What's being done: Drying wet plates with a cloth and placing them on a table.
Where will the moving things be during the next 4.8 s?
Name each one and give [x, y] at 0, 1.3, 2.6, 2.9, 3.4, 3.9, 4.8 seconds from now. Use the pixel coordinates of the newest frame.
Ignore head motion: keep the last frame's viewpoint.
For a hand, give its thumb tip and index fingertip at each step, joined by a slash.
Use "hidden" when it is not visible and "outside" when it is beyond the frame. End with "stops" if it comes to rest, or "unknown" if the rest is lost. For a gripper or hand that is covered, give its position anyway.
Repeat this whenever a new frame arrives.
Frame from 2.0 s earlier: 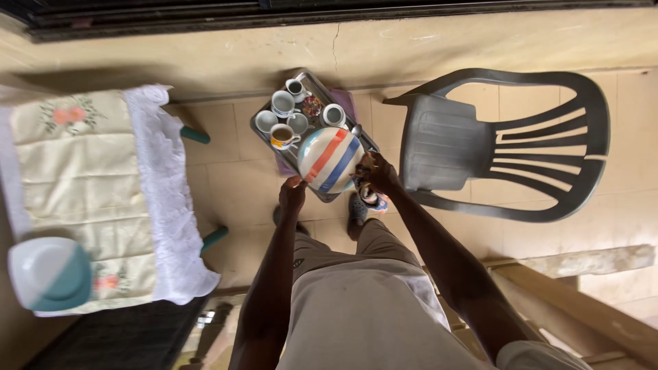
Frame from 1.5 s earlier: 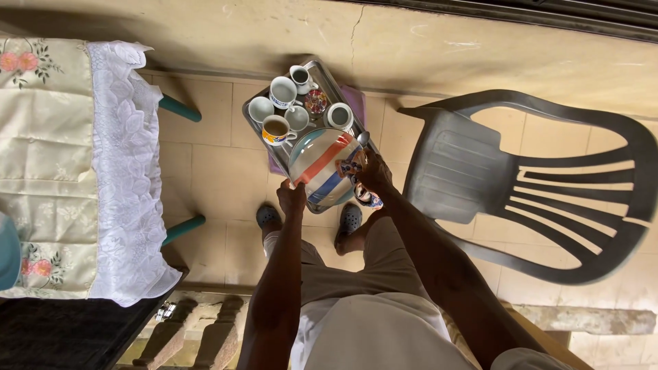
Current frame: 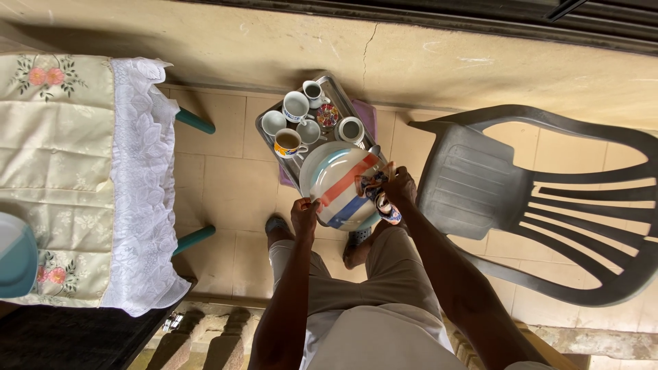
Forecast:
round striped plate: [349, 189] [338, 275] [130, 316] [74, 316] outside [6, 319] [64, 323]
patterned drying cloth: [379, 193] [405, 240] outside outside outside outside outside
left hand: [319, 199]/[311, 199] [281, 305]/[284, 309] [104, 360]/[117, 363] outside/[63, 347] outside outside/[1, 352] outside/[59, 369]
right hand: [383, 182]/[396, 172] [408, 229]/[413, 206] [50, 366]/outside outside [46, 348]/outside outside outside

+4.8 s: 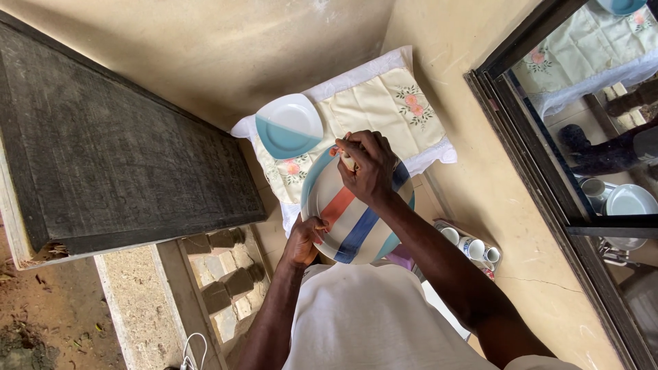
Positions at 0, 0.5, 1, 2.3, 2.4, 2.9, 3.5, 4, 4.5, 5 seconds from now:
round striped plate: [357, 206] [358, 206] [355, 200] [343, 201] [342, 200] [339, 194] [358, 219] [364, 204] [359, 201] [347, 203]
patterned drying cloth: [350, 159] [324, 180] [323, 186] [375, 167] [380, 169] [385, 164] [343, 170] [326, 177] [314, 191] [339, 150]
left hand: [320, 224]/[322, 213] [322, 231]/[320, 207] [320, 227]/[324, 213] [317, 236]/[313, 217] [316, 238]/[310, 220] [311, 234]/[306, 222] [312, 218]/[325, 209] [322, 230]/[326, 218] [321, 229]/[324, 211] [322, 233]/[317, 211]
right hand: [342, 159]/[338, 139] [312, 182]/[311, 171] [311, 194]/[295, 185] [368, 163]/[377, 142] [373, 166]/[383, 146] [376, 163]/[387, 138] [337, 174]/[333, 151] [316, 182]/[313, 167] [298, 193]/[301, 184] [332, 148]/[337, 135]

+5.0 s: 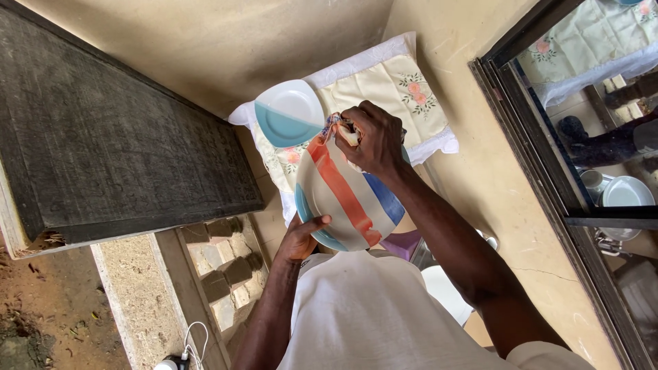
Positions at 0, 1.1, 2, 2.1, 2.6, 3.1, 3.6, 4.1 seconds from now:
round striped plate: [352, 189] [357, 193] [358, 206] [360, 203] [359, 196] [358, 198] [353, 193] [357, 196]
patterned drying cloth: [347, 134] [319, 177] [338, 158] [335, 160] [335, 158] [331, 154] [347, 138] [327, 161]
left hand: [324, 219]/[319, 197] [316, 220]/[326, 203] [315, 208]/[328, 193] [320, 209]/[334, 193] [324, 224]/[329, 200] [317, 203]/[327, 194] [317, 218]/[324, 197] [317, 219]/[322, 199]
right hand: [340, 132]/[345, 118] [308, 173]/[299, 163] [322, 150]/[328, 145] [316, 157]/[323, 153] [318, 157]/[323, 152] [314, 153]/[326, 147] [327, 130]/[344, 132] [307, 159]/[318, 154]

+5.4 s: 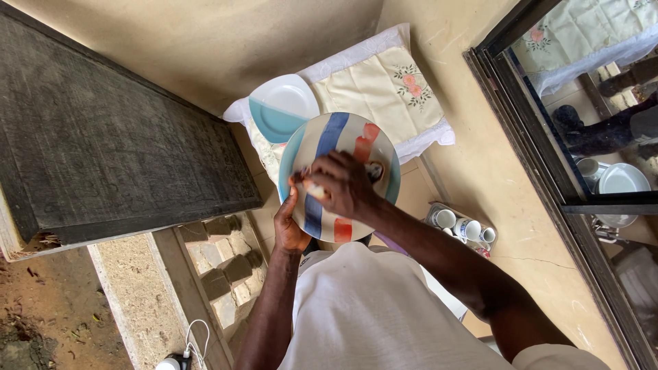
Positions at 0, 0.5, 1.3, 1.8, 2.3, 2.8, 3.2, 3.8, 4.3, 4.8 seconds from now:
round striped plate: [339, 177] [331, 176] [334, 177] [334, 175] [337, 171] [336, 172] [338, 170] [325, 161] [343, 147] [335, 149]
patterned drying cloth: [324, 185] [355, 153] [355, 159] [323, 200] [352, 145] [337, 202] [347, 175] [344, 190] [407, 152] [416, 151]
left hand: [292, 190]/[306, 177] [291, 193]/[302, 181] [291, 190]/[305, 178] [282, 184]/[303, 175] [292, 180]/[306, 168] [288, 180]/[307, 169] [294, 179]/[309, 168] [275, 173]/[307, 159] [290, 173]/[300, 163] [283, 178]/[298, 161]
right hand: [312, 185]/[312, 178] [345, 157]/[340, 144] [345, 164]/[343, 154] [312, 204]/[310, 195] [343, 145]/[346, 132] [330, 202]/[324, 199] [316, 187]/[326, 144] [329, 199]/[317, 181] [388, 149]/[390, 142] [396, 141]/[402, 132]

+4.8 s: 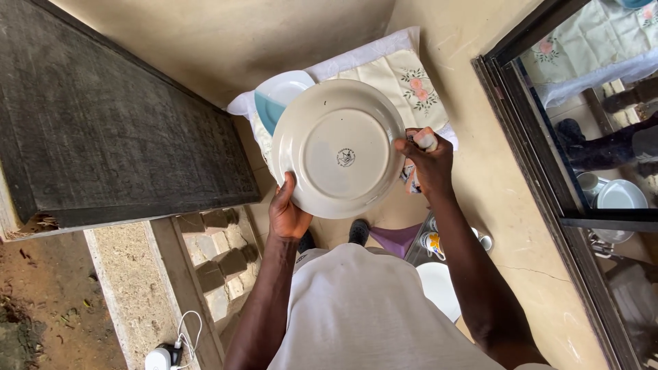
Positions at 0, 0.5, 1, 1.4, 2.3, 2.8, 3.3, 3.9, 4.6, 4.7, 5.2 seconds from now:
round striped plate: [338, 149] [339, 153] [325, 155] [328, 158] [339, 163] [338, 170] [339, 173] [341, 179] [342, 181] [335, 176] [308, 161]
patterned drying cloth: [419, 154] [367, 141] [345, 201] [360, 141] [347, 167] [359, 139] [376, 133] [381, 126] [371, 138] [376, 136] [356, 168]
left hand: [285, 175]/[301, 160] [289, 176]/[308, 164] [275, 174]/[297, 162] [282, 175]/[304, 168] [302, 178]/[317, 175] [299, 185]/[314, 183] [301, 186]/[317, 188] [307, 189]/[323, 193] [303, 187]/[317, 190] [290, 186]/[307, 190] [256, 181]/[272, 164]
right hand: [401, 143]/[406, 134] [371, 147]/[370, 126] [340, 203]/[327, 191] [359, 141]/[364, 131] [338, 159]/[343, 144] [349, 129]/[354, 125] [369, 124]/[377, 124] [368, 122]/[372, 118] [359, 130]/[359, 120] [366, 124]/[367, 120] [352, 158]/[356, 149]

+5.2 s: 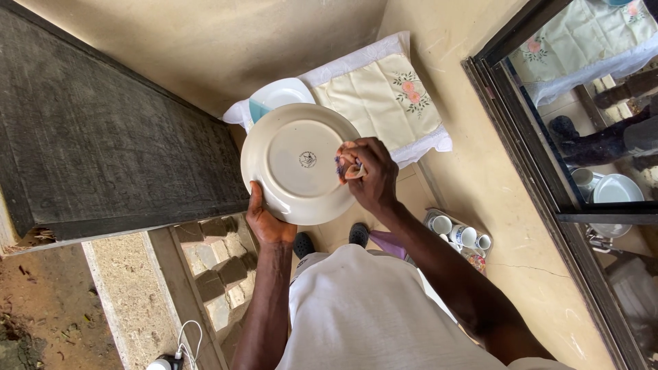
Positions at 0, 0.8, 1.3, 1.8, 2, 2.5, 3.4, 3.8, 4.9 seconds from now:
round striped plate: [302, 164] [308, 159] [338, 183] [341, 189] [342, 192] [334, 197] [336, 188] [338, 188] [347, 200]
patterned drying cloth: [350, 169] [321, 215] [336, 196] [345, 190] [345, 185] [334, 197] [355, 186] [386, 148] [364, 172]
left hand: [252, 185]/[267, 168] [271, 178]/[284, 165] [310, 183]/[328, 182] [320, 195]/[335, 198] [320, 197]/[336, 197] [316, 200]/[330, 199] [305, 199]/[322, 201] [302, 199]/[319, 199] [320, 197]/[333, 193]
right hand: [345, 159]/[348, 150] [316, 221]/[308, 209] [326, 187]/[316, 173] [326, 193]/[324, 173] [334, 176]/[332, 158] [315, 188]/[323, 170] [346, 170]/[344, 161] [373, 134]/[378, 129] [344, 171]/[353, 162]

